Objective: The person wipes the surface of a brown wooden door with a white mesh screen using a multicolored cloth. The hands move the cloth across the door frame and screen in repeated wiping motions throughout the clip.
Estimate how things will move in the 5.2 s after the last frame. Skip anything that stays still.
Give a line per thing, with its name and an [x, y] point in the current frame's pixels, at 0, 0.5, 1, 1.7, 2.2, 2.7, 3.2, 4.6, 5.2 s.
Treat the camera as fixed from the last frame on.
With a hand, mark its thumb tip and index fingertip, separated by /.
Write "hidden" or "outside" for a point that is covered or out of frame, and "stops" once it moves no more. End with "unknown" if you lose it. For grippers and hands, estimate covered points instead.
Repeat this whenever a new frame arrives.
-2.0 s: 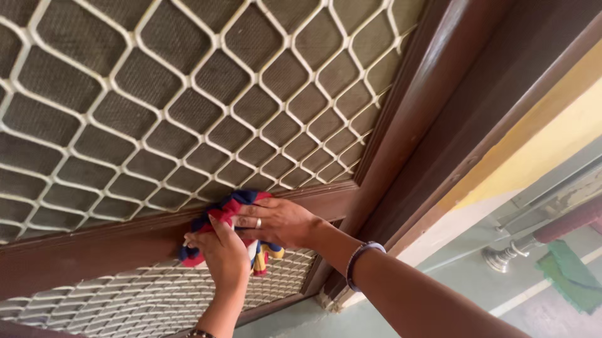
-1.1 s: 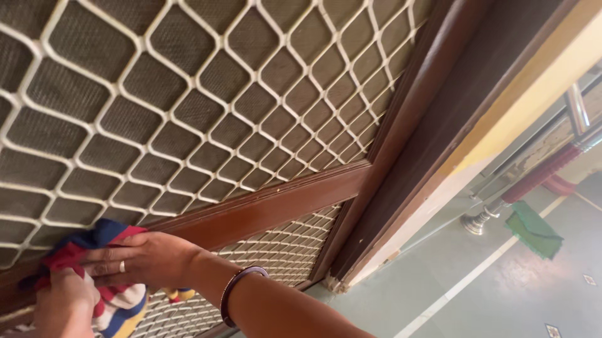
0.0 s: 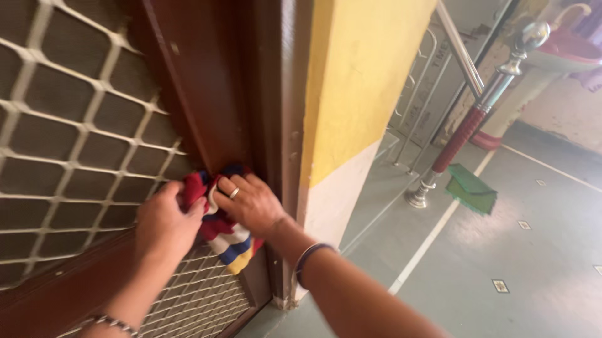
multicolored striped cloth: [224, 221] [228, 185] [225, 127] [166, 137] hidden hidden hidden hidden hidden
left hand: [203, 202]/[190, 194] [201, 185]/[203, 180] [216, 138]/[203, 126] [50, 99]/[63, 117] unknown
right hand: [231, 215]/[220, 198] [236, 194]/[247, 166] [193, 140]/[216, 100] [145, 145]/[160, 94] unknown

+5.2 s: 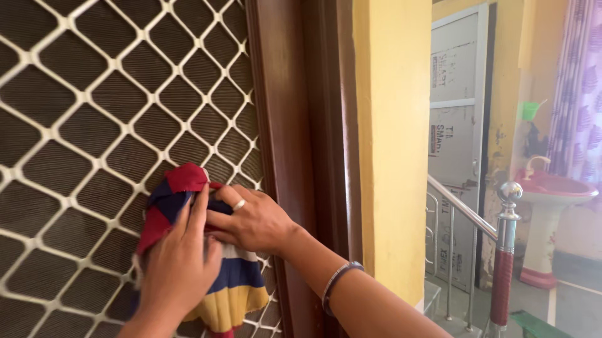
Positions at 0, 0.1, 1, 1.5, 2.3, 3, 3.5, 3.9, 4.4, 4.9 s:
multicolored striped cloth: [202, 252] [217, 248] [263, 321] outside outside outside outside outside outside hidden
left hand: [213, 234]/[202, 180] [234, 236]/[223, 183] [266, 323]/[270, 278] [191, 321]/[177, 278] outside outside outside outside unknown
right hand: [213, 234]/[203, 212] [232, 231]/[226, 210] [271, 320]/[272, 287] [224, 317]/[230, 273] outside outside outside outside unknown

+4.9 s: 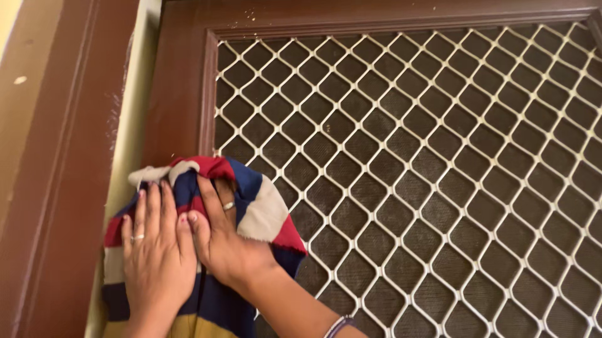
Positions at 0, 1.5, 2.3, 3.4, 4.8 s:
multicolored striped cloth: [199, 252] [367, 197] [246, 134] [528, 99] outside
left hand: [186, 219]/[162, 185] [368, 162]/[358, 128] [219, 110]/[194, 92] [531, 42]/[496, 23] [599, 27]/outside
right hand: [193, 219]/[207, 179] [384, 168]/[396, 129] [241, 123]/[224, 84] [565, 47]/[568, 9] [575, 3]/outside

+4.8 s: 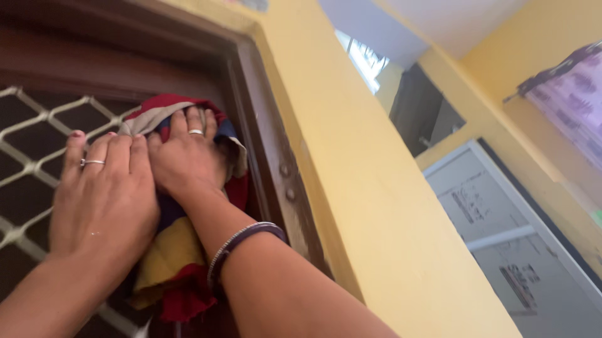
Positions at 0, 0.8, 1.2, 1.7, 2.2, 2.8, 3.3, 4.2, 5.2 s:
multicolored striped cloth: [186, 202] [190, 314] outside [148, 265] [169, 222] outside outside outside hidden
left hand: [137, 177]/[134, 141] [139, 329]/[143, 266] [130, 305]/[106, 296] [159, 210]/[109, 182] [161, 160]/[137, 163] [155, 311]/[106, 260] outside outside outside
right hand: [153, 137]/[180, 111] [164, 263]/[192, 227] [112, 303]/[153, 250] [113, 218]/[114, 182] [142, 159]/[144, 127] [112, 281]/[132, 248] outside outside outside

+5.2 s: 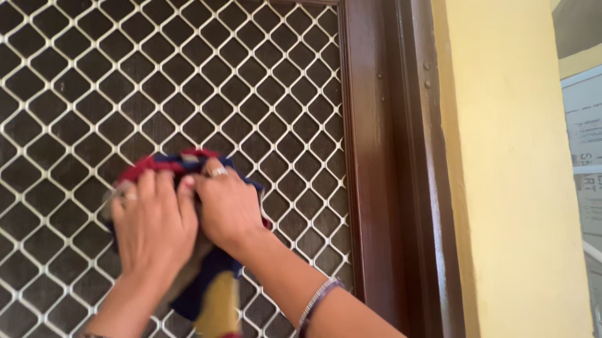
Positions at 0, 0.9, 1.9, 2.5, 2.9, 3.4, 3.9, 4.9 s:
multicolored striped cloth: [193, 230] [63, 262] outside [18, 245] [22, 245] [23, 263] [11, 289] outside
left hand: [186, 183]/[170, 186] [57, 265]/[51, 261] outside outside [1, 220]/[0, 183] [17, 221]/[3, 206] outside outside
right hand: [192, 191]/[194, 188] [72, 245]/[85, 222] outside/[22, 261] outside [9, 220]/[19, 169] [16, 226]/[13, 194] [2, 233]/[21, 210] outside

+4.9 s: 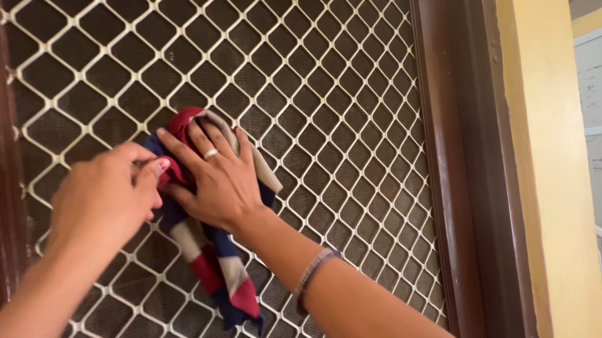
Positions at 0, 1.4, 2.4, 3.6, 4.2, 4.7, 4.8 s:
multicolored striped cloth: [212, 211] [137, 213] [106, 252] [100, 237] [105, 233] [129, 292] [137, 265]
left hand: [163, 163]/[158, 171] [95, 183]/[69, 124] [68, 203]/[22, 141] [66, 227]/[9, 167] [69, 236]/[10, 173] [73, 269]/[24, 212] [80, 270]/[30, 210]
right hand: [173, 186]/[166, 132] [105, 181]/[84, 122] [83, 216]/[40, 198] [79, 229]/[68, 149] [101, 219]/[66, 165] [119, 278]/[88, 275] [125, 244]/[94, 234]

